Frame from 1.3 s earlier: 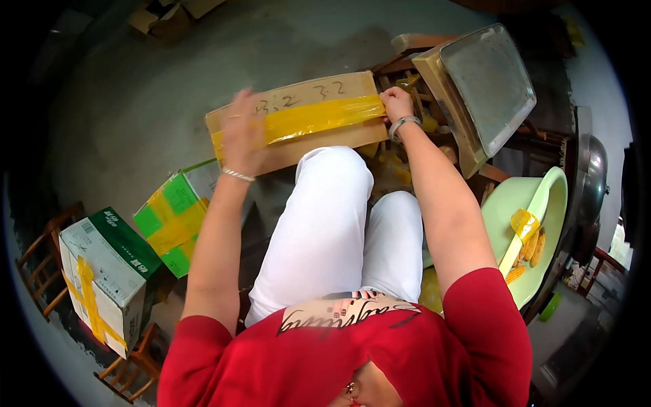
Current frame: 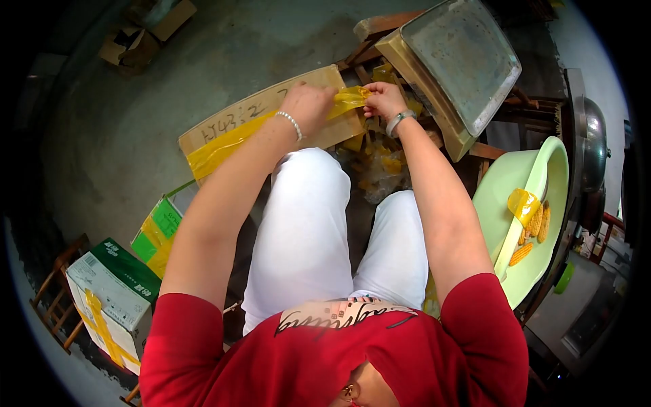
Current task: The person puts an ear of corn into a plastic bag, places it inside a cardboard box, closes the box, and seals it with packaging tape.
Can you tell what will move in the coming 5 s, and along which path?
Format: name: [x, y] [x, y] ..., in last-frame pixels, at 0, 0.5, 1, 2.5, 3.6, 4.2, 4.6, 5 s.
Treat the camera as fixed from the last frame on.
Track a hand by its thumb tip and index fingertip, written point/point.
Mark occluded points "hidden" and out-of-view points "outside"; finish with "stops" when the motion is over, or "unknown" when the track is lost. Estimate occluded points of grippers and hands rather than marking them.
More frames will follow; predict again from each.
strip of yellow packaging tape: [259, 128] [263, 123] [263, 122] [263, 122] [319, 115] [312, 116] [313, 116] [320, 119]
left hand: [326, 107]/[331, 95] [353, 90]/[360, 81] [352, 87]/[359, 81] [361, 89]/[358, 89] [359, 90]/[358, 85] [359, 90]/[356, 88] [360, 89]/[358, 88] [348, 87]/[353, 83]
right hand: [364, 99]/[361, 91] [365, 104]/[370, 102] [381, 94]/[377, 93] [372, 99]/[373, 100] [359, 105]/[358, 106] [361, 105]/[363, 106] [361, 105]/[362, 105] [361, 116]/[364, 111]

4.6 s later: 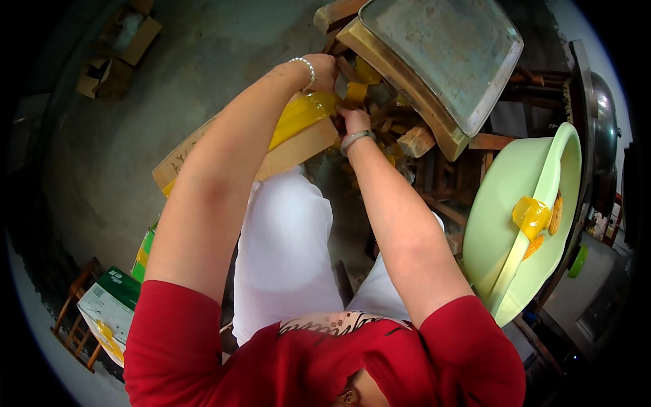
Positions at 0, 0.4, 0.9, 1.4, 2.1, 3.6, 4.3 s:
brown cardboard box with handwriting: [246, 138] [245, 139] [243, 139] [235, 149] [226, 159] [228, 159] [224, 165]
strip of yellow packaging tape: [285, 125] [297, 124] [287, 126] [240, 149] [226, 160] [228, 159] [223, 164]
left hand: [330, 89]/[328, 87] [317, 88]/[324, 81] [327, 82]/[333, 75] [234, 184]/[231, 162] [182, 190]/[158, 188] [163, 189]/[169, 191] [170, 193]/[150, 182]
right hand: [337, 105]/[339, 105] [341, 115]/[345, 108] [312, 135]/[318, 120] [308, 126]/[330, 99] [310, 115]/[326, 81] [302, 91]/[303, 97] [325, 115]/[339, 98]

